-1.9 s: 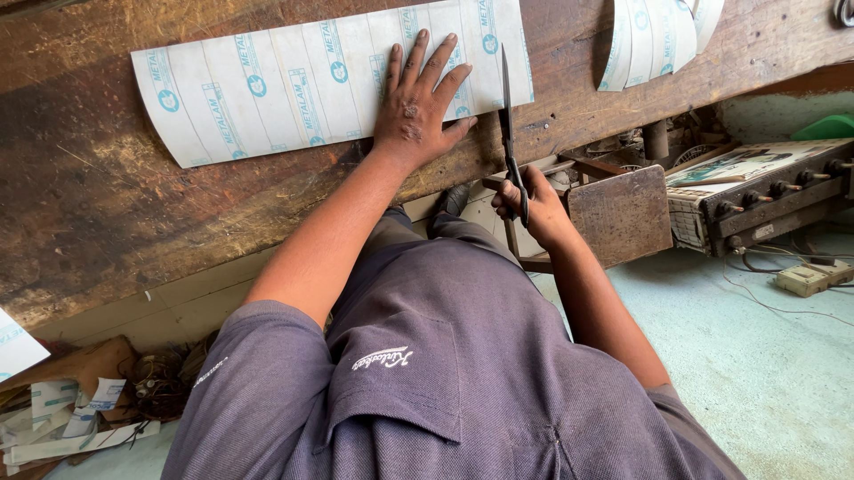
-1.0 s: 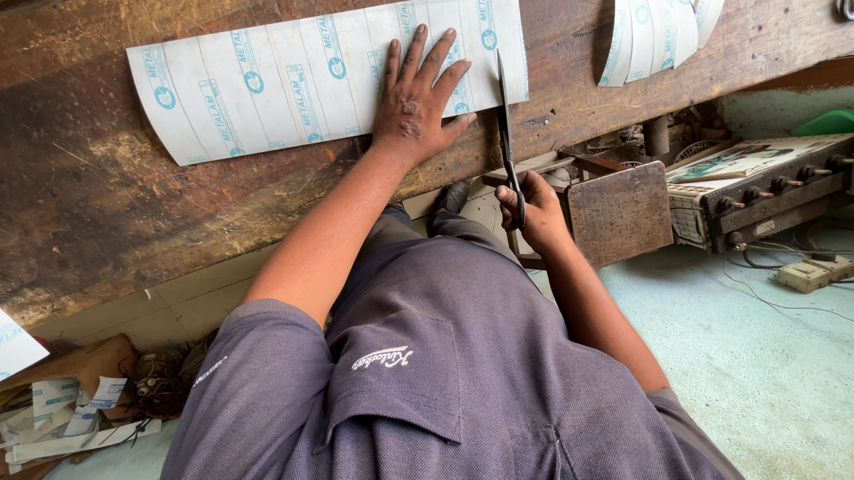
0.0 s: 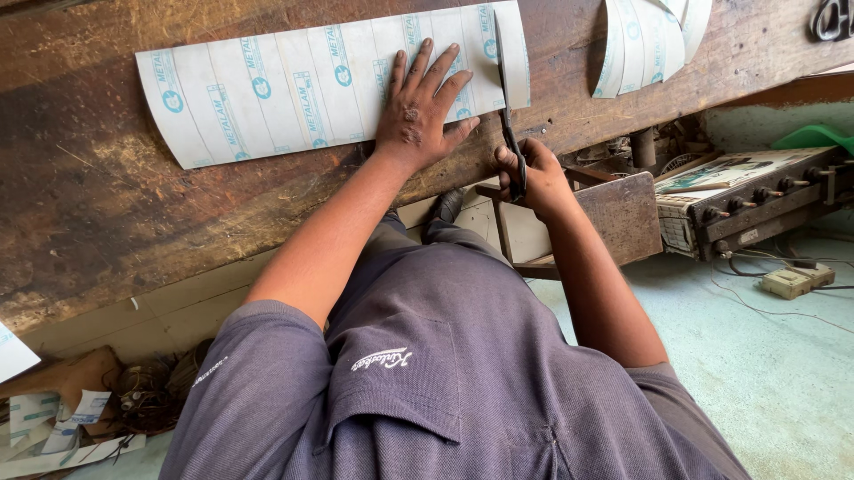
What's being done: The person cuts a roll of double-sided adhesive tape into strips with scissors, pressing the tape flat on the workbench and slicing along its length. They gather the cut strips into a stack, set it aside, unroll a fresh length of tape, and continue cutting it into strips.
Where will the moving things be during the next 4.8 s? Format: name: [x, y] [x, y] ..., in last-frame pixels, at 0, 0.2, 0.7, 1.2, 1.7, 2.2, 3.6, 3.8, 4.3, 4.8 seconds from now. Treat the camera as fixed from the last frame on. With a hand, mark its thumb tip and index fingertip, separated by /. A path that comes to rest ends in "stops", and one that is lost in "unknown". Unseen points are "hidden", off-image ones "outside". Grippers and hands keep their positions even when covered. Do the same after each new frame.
large black scissors: [507, 123] [505, 124] [504, 127] [502, 93] [500, 93] [541, 65] [515, 168] stops
long white sheet with blue print: [335, 84] [333, 85] [334, 85] [334, 85] [331, 86] [324, 89] [378, 112] stops
curved white strip with blue print: [515, 56] [515, 56] [515, 56] [515, 56] [515, 56] [559, 44] [604, 33] stops
left hand: [476, 120]/[464, 72] [475, 119]/[464, 72] [476, 118]/[465, 72] [472, 109]/[462, 72] [470, 108]/[461, 72] [470, 112]/[459, 73] [492, 147]/[480, 90] stops
right hand: [500, 149]/[504, 157] [497, 152]/[504, 160] [493, 156]/[506, 164] [497, 112]/[497, 123] [488, 120]/[501, 130] [533, 94]/[535, 105] [517, 205]/[510, 198] [517, 210]/[514, 202] [515, 208]/[517, 206] [510, 215]/[517, 215]

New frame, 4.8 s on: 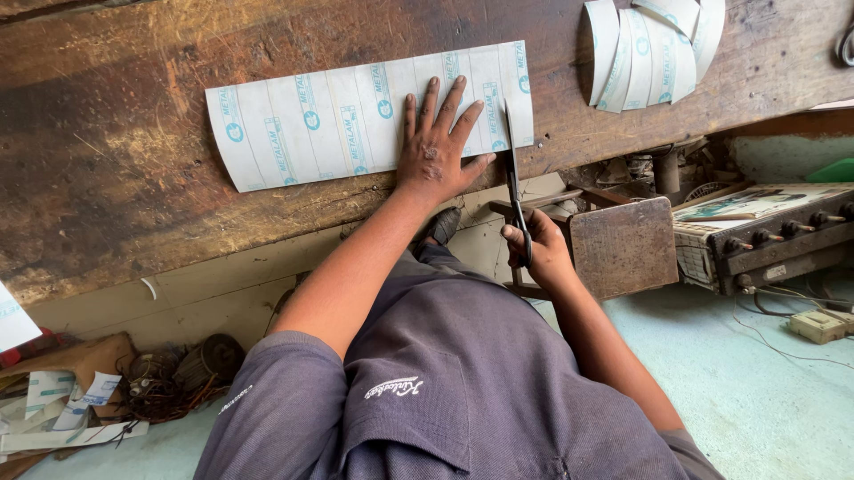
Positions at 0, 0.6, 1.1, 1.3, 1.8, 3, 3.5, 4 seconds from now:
large black scissors: [514, 184] [512, 155] [513, 154] [511, 155] [510, 125] [505, 100] [580, 92] [512, 235]
curved white strip with blue print: hidden [520, 92] [520, 92] [520, 92] [520, 92] [520, 92] [600, 79] [597, 81]
left hand: [487, 159]/[478, 101] [492, 153]/[476, 105] [492, 154]/[476, 105] [492, 153]/[475, 105] [489, 147]/[476, 103] [486, 144]/[470, 104] [477, 151]/[471, 106] [454, 158]/[446, 102]
right hand: [503, 228]/[513, 229] [507, 191]/[510, 197] [502, 188]/[512, 194] [500, 192]/[512, 199] [503, 153]/[504, 164] [494, 132]/[503, 144] [579, 126]/[575, 132] [517, 273]/[518, 273]

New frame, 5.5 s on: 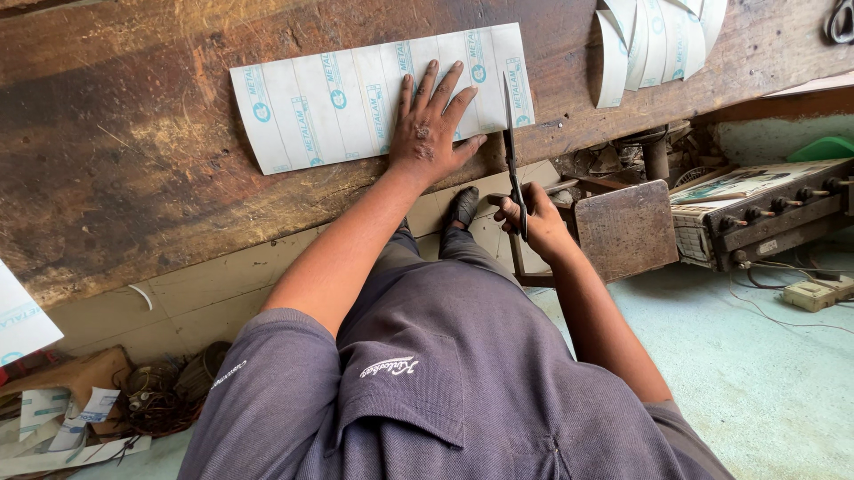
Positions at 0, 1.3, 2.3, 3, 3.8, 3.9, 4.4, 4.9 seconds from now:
large black scissors: [512, 160] [511, 163] [508, 128] [507, 130] [504, 93] [503, 95] [509, 96] [576, 130]
curved white strip with blue print: hidden hidden [515, 70] [515, 70] [515, 70] [515, 70] [525, 70] [594, 63]
right hand: [503, 201]/[510, 200] [505, 204]/[512, 207] [503, 160]/[508, 169] [500, 166]/[512, 174] [496, 120]/[499, 132] [496, 120]/[500, 132] [501, 128]/[508, 135] [572, 164]/[568, 166]

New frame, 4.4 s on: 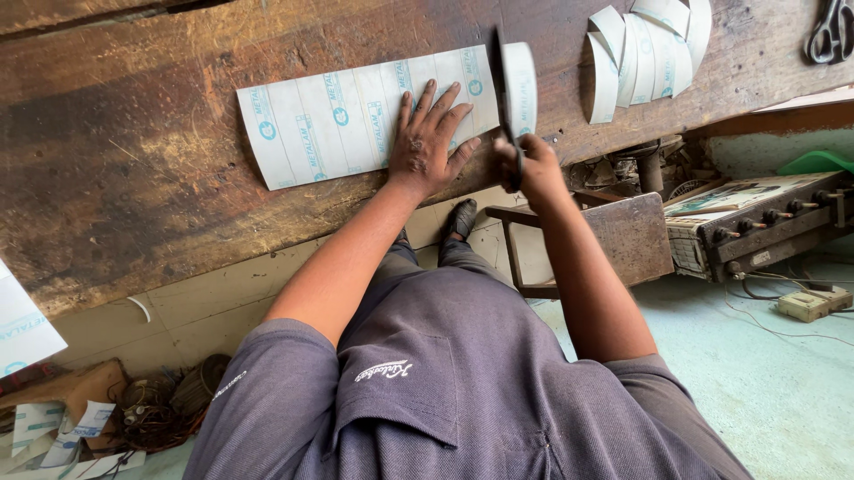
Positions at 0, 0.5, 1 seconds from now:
large black scissors: [506, 112] [571, 145] [504, 219]
curved white strip with blue print: [520, 88] [586, 81] [587, 81]
left hand: [476, 139]/[465, 106] [468, 156]/[467, 105] [459, 161]/[450, 106]
right hand: [498, 142]/[505, 149] [567, 177]/[564, 179] [511, 258]/[509, 256]

